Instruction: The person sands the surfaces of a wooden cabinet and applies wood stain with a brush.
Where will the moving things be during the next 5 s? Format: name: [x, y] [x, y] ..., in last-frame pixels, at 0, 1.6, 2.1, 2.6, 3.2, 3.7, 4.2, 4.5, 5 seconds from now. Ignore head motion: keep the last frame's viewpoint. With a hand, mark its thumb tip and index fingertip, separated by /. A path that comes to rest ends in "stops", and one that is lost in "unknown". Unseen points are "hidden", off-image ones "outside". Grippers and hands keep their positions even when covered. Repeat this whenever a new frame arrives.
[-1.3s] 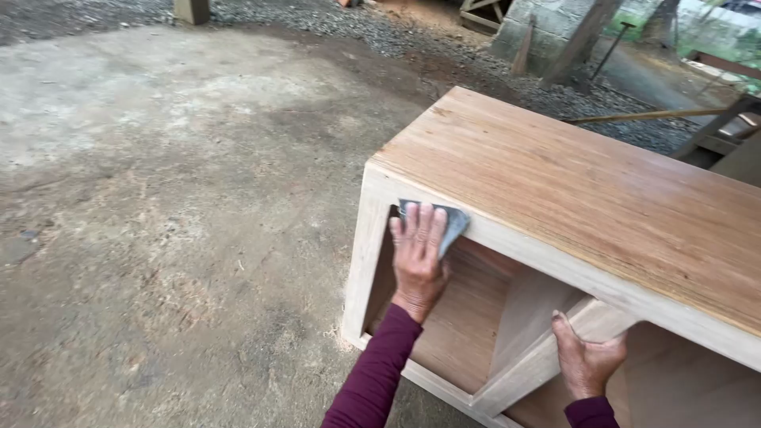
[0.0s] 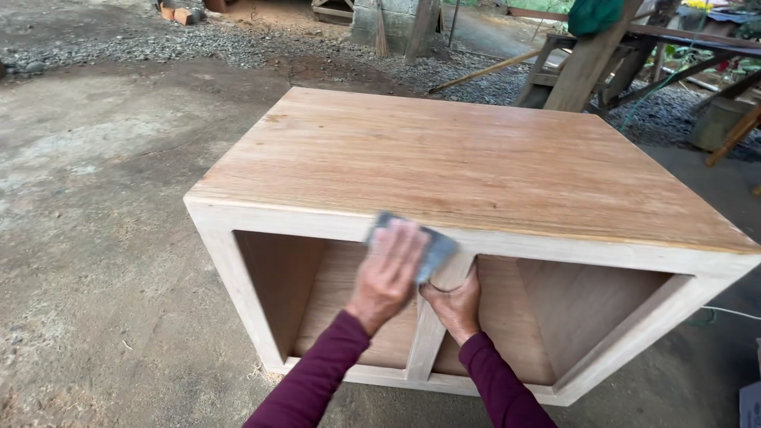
folded gray sandpaper: [414, 245] [406, 252] [174, 254] [168, 220] [225, 238] [228, 274] [231, 283] [230, 321] [251, 344]
left hand: [402, 254]/[420, 233] [396, 265]/[422, 247] [164, 270]/[172, 290] [164, 234]/[186, 262] [218, 258]/[227, 286] [224, 284]/[238, 307] [224, 289]/[252, 300] [229, 320]/[240, 303] [249, 353]/[265, 364]

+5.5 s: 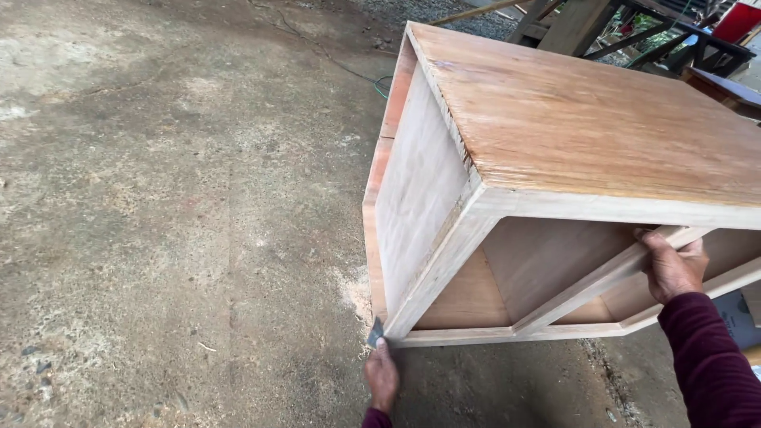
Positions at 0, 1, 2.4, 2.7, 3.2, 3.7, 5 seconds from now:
folded gray sandpaper: [376, 332] [469, 208] [483, 211] [443, 266] [439, 280] [423, 292] [453, 225]
left hand: [384, 340]/[383, 336] [460, 225]/[462, 196] [479, 224]/[471, 195] [443, 278]/[434, 256] [439, 287]/[430, 265] [426, 298]/[414, 277] [462, 237]/[442, 210]
right hand: [648, 234]/[670, 221] [633, 234]/[655, 223] stops

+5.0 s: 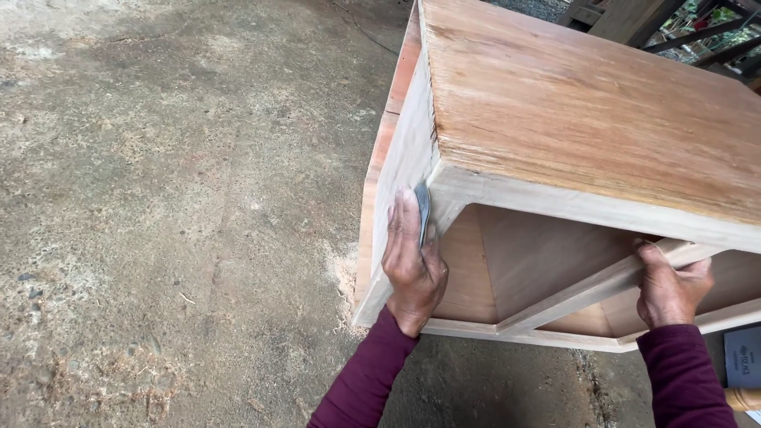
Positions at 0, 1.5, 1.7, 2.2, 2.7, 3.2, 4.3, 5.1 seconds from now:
folded gray sandpaper: [421, 210] [411, 226] [411, 233] [400, 236] [405, 321] [437, 398] [368, 301] [381, 282]
left hand: [429, 225]/[409, 193] [419, 238]/[413, 207] [418, 240]/[405, 209] [411, 242]/[389, 213] [389, 309]/[400, 296] [447, 384]/[452, 374] [362, 295]/[359, 280] [386, 288]/[381, 274]
right hand: [645, 248]/[672, 238] [653, 246]/[681, 235] [653, 244]/[683, 234] [642, 233]/[676, 228] [546, 322]/[557, 312] [440, 392]/[432, 390] [435, 264]/[482, 203] [419, 255]/[419, 235]

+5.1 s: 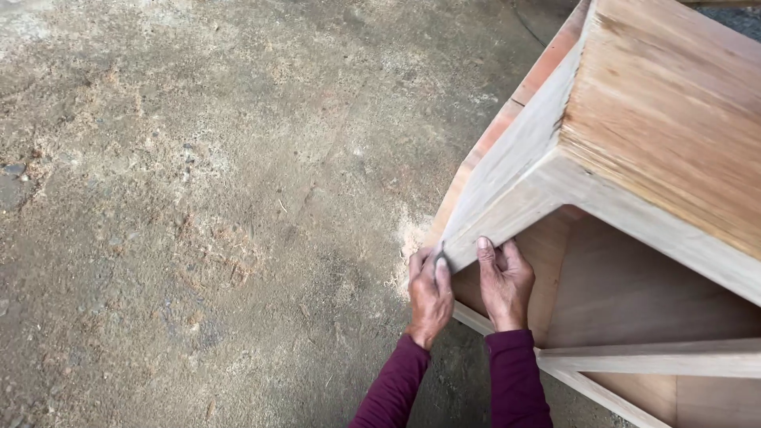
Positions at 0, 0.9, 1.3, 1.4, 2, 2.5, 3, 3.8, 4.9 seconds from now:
folded gray sandpaper: [439, 254] [415, 264] [413, 265] [407, 272] [423, 261] [446, 234] [459, 224] [449, 244] [491, 217]
left hand: [442, 261]/[442, 248] [412, 264]/[413, 263] [410, 268]/[416, 274] [402, 270]/[408, 281] [422, 265]/[419, 253] [439, 251]/[437, 234] [449, 245]/[453, 223] [462, 254]/[454, 229] [525, 242]/[522, 215]
right hand: [484, 239]/[490, 222] [477, 230]/[478, 231] [474, 235]/[477, 234] [474, 236]/[477, 237] [473, 241]/[476, 238] [473, 239]/[474, 235] [474, 238]/[477, 235] [639, 278]/[577, 237] [713, 344]/[759, 348]

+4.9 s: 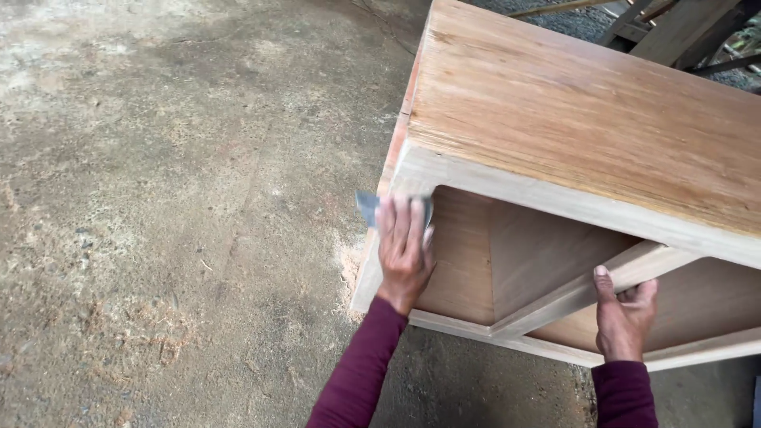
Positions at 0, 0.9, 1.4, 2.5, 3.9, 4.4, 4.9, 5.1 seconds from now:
folded gray sandpaper: [394, 210] [440, 157] [473, 158] [624, 198] [379, 265] [367, 232] [390, 193] [362, 267]
left hand: [428, 225]/[416, 202] [457, 185]/[480, 164] [469, 194]/[514, 182] [592, 228]/[662, 229] [376, 285]/[400, 273] [387, 253]/[385, 233] [402, 216]/[389, 190] [365, 273]/[355, 257]
right hand: [595, 272]/[628, 265] [588, 262]/[628, 266] [584, 267]/[622, 271] [584, 268]/[627, 264] [580, 269]/[624, 268] stops

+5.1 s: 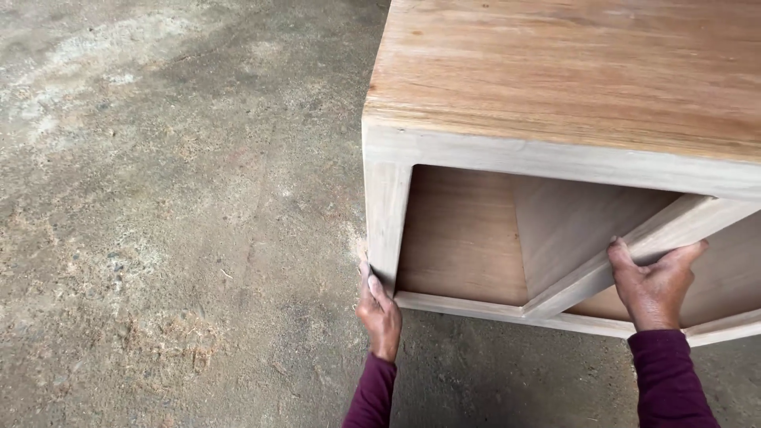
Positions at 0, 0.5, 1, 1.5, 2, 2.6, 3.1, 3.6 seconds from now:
folded gray sandpaper: [370, 272] [368, 279] [379, 212] [383, 185] [392, 309] [477, 339] [412, 236] [412, 237]
left hand: [373, 278]/[362, 262] [374, 282]/[362, 266] [403, 233]/[386, 210] [412, 211]/[406, 183] [403, 321]/[400, 304] [431, 319]/[443, 325] [386, 227]/[387, 201] [376, 248]/[371, 237]
right hand: [615, 242]/[673, 239] [606, 247]/[664, 243] [610, 244]/[666, 238] [608, 244]/[663, 238] [607, 240]/[650, 233] [500, 336]/[476, 304] [409, 232]/[409, 195] [408, 232]/[413, 194]

